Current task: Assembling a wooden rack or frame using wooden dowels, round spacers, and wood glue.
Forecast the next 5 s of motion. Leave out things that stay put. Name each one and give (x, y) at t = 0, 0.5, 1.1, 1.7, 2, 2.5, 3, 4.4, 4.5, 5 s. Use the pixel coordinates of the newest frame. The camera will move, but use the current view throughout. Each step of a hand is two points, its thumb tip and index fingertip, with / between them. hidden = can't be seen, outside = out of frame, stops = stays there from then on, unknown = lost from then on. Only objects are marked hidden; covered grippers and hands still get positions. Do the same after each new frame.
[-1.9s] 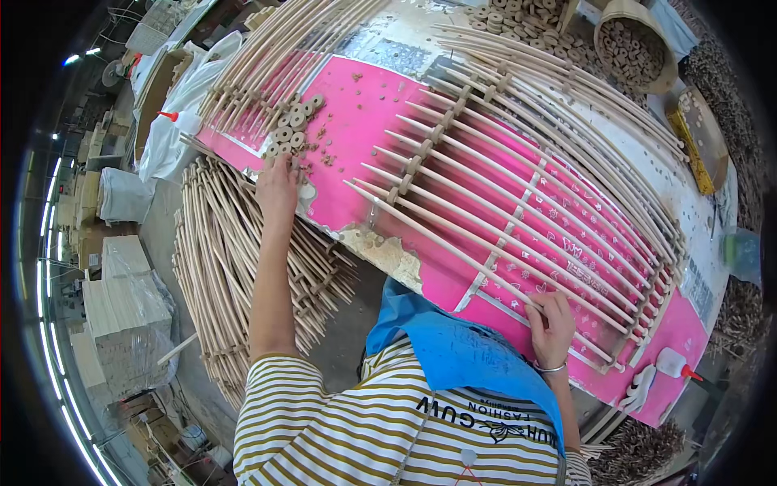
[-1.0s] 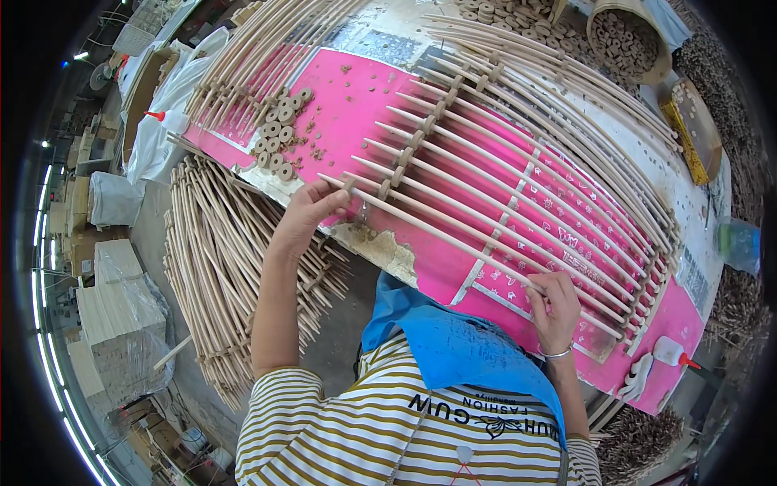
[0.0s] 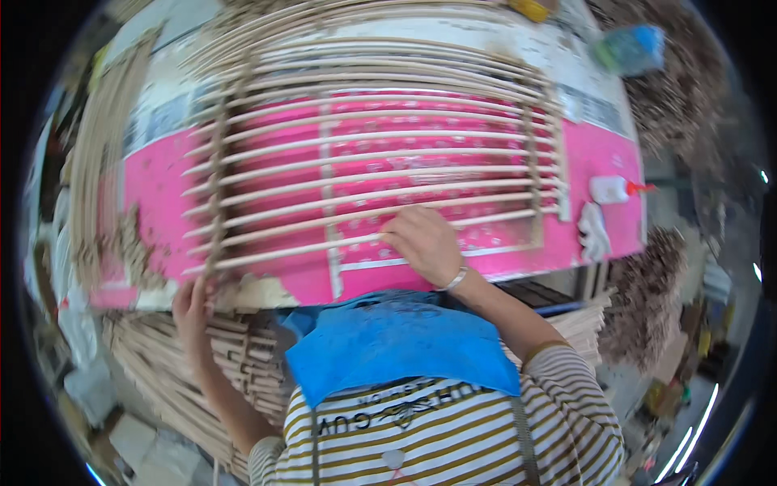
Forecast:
round brown spacer ring: (209, 269) (220, 266) (223, 258) (221, 226) stops
pointed wooden dowel: (370, 238) (359, 240) (366, 236) (391, 230) (395, 225) (365, 218) stops
pair of wooden dowels with spacers: hidden hidden hidden hidden hidden hidden (348, 48) (88, 144) (90, 141) (95, 138)
left hand: (199, 276)/(207, 282) (229, 276)/(216, 256) (226, 271)/(216, 252) (317, 261)/(317, 235) (331, 252)/(336, 228) (335, 249)/(342, 231) (359, 243)/(361, 229) (90, 147)/(89, 129) (93, 144)/(91, 126) (100, 148)/(102, 130)
right hand: (385, 243)/(389, 236) (396, 238)/(399, 227) (395, 238)/(397, 227) (416, 271)/(417, 262) (412, 275)/(413, 264) (414, 277)/(413, 269) (432, 259)/(430, 255) (457, 261)/(457, 257) (459, 263)/(458, 259) (458, 266)/(461, 264)

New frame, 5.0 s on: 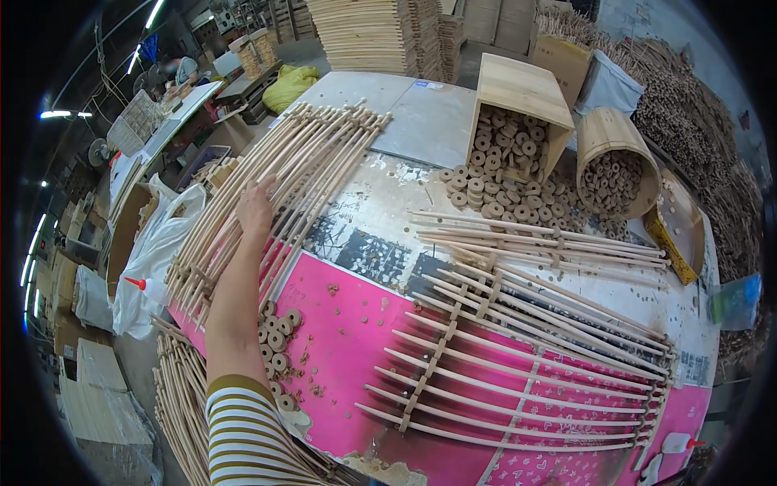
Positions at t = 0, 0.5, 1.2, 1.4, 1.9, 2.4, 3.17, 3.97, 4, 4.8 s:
pair of wooden dowels with spacers: (544, 328) (544, 328) (547, 323) (552, 322) (549, 310) (266, 162) (281, 207) hidden hidden hidden
pair of wooden dowels with spacers: hidden hidden hidden hidden hidden (548, 319) (548, 319) (551, 320) (553, 318) (283, 191)
left hand: (262, 196)/(272, 179) (344, 220)/(351, 193) (516, 330)/(530, 323) (522, 326)/(534, 317) (530, 304)/(548, 298) (235, 208)/(237, 199) (274, 235)/(270, 227) (519, 325)/(536, 320) (520, 324)/(538, 320) (258, 219)/(261, 215)
right hand: outside outside/(543, 485) (533, 485)/(535, 485) outside/(531, 485) outside/(528, 485) (537, 482)/(538, 479) (538, 484)/(538, 483) (531, 483)/(535, 481) (531, 483)/(535, 481) (536, 480)/(540, 477)

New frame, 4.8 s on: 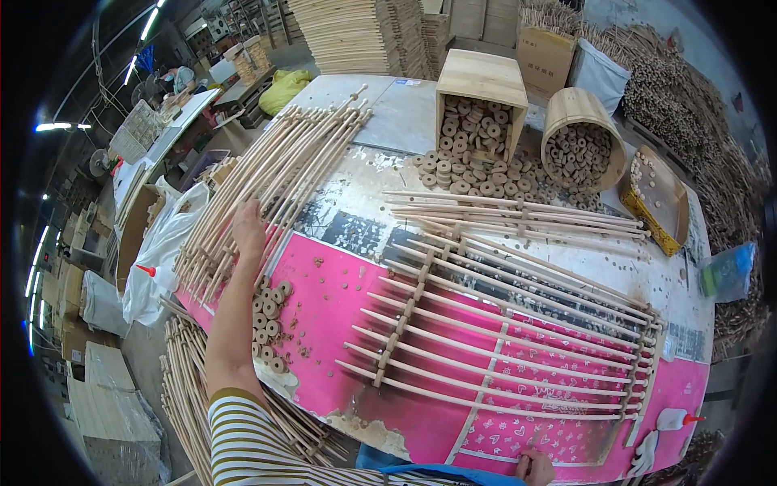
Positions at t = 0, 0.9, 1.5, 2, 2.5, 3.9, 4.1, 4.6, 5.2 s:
pair of wooden dowels with spacers: (277, 182) (276, 189) (273, 198) hidden hidden hidden hidden hidden hidden
pair of wooden dowels with spacers: (532, 259) (532, 259) (532, 259) (532, 259) (524, 260) (240, 190) (243, 188) hidden hidden
pair of wooden dowels with spacers: (522, 278) (522, 278) (522, 278) (522, 278) (522, 278) (522, 278) (522, 278) (522, 278) (552, 286)
left hand: (255, 208)/(258, 204) (259, 213)/(258, 211) (255, 222)/(256, 221) (345, 230)/(350, 206) (486, 255)/(506, 247) (225, 202)/(230, 196) (234, 211)/(227, 200) (371, 211)/(383, 196) (495, 278)/(514, 267)

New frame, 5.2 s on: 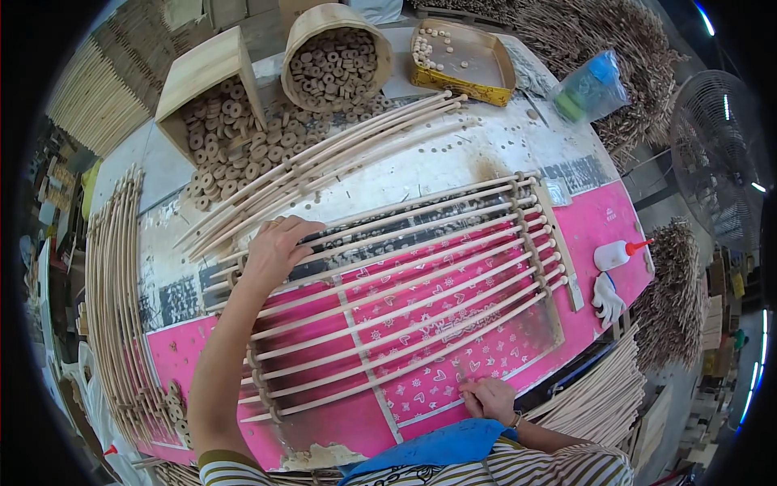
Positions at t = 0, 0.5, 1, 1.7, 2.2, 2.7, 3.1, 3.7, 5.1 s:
pair of wooden dowels with spacers: (364, 222) (360, 215) (311, 223) (84, 341) (91, 334) (96, 335) hidden hidden hidden
pair of wooden dowels with spacers: (374, 305) (374, 305) (374, 305) (374, 305) (374, 305) (374, 305) (374, 305) (374, 305) (98, 319)
left hand: (309, 251)/(319, 229) (304, 246)/(328, 220) (283, 245)/(308, 217) (94, 358)/(82, 335) (99, 348)/(91, 331) (106, 343)/(89, 326) (210, 297)/(203, 270) (305, 280)/(302, 269) (111, 346)/(110, 340)
right hand: (465, 392)/(465, 388) (462, 394)/(462, 390) (464, 389)/(463, 387) (480, 370)/(478, 367) (489, 370)/(487, 365) (488, 374)/(487, 369) (476, 372)/(475, 370) (464, 386)/(462, 383) (472, 373)/(469, 368)

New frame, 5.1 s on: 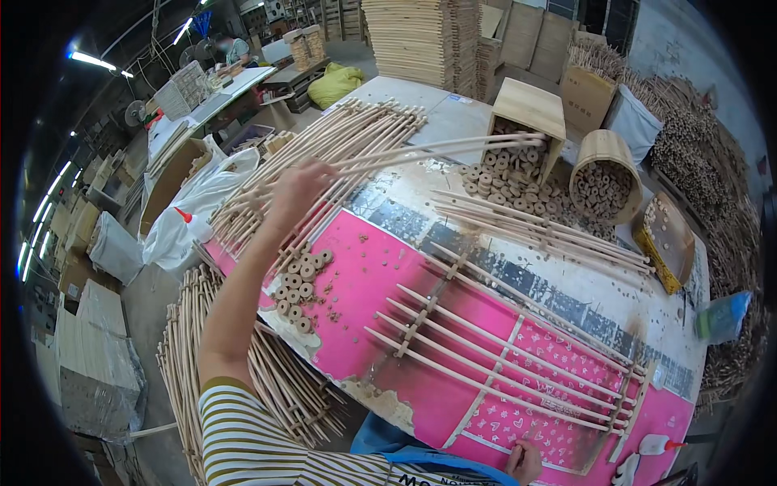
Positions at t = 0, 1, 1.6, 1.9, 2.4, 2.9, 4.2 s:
pair of wooden dowels with spacers: (370, 162) (290, 153) (300, 164) (318, 162) hidden hidden hidden
pair of wooden dowels with spacers: (524, 307) (524, 307) (524, 307) (524, 307) (529, 312) (519, 312) (272, 153)
left hand: (329, 183)/(332, 179) (268, 178)/(265, 172) (284, 176)/(283, 167) (308, 177)/(320, 154) (496, 311)/(502, 302) (485, 303)/(490, 296) (262, 167)/(258, 162)

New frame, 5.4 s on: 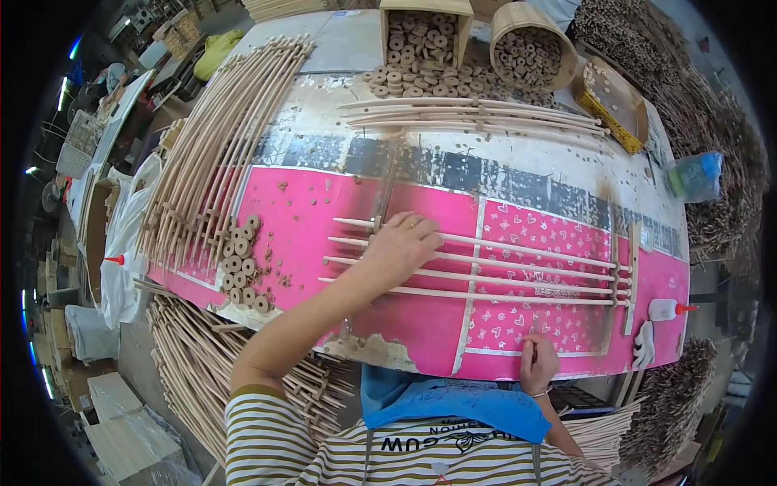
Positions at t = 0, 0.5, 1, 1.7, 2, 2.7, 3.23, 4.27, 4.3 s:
pointed wooden dowel: (474, 295) (474, 295) (474, 295) (474, 295) (474, 295) (474, 295) (487, 288) (196, 123) (191, 125)
pointed wooden dowel with spacers: (476, 278) (476, 278) (476, 278) (476, 278) (476, 278) (476, 278) (490, 264) (190, 117) (184, 121)
pair of wooden dowels with spacers: (480, 250) (483, 246) (460, 217) (180, 141) (180, 149) hidden hidden hidden hidden
left hand: (431, 255)/(437, 242) (433, 247)/(434, 239) (419, 228)/(423, 218) (171, 174)/(168, 171) (176, 178)/(171, 174) (382, 221)/(394, 200) (447, 289)/(447, 278) (178, 186)/(176, 180) (169, 184)/(167, 179)

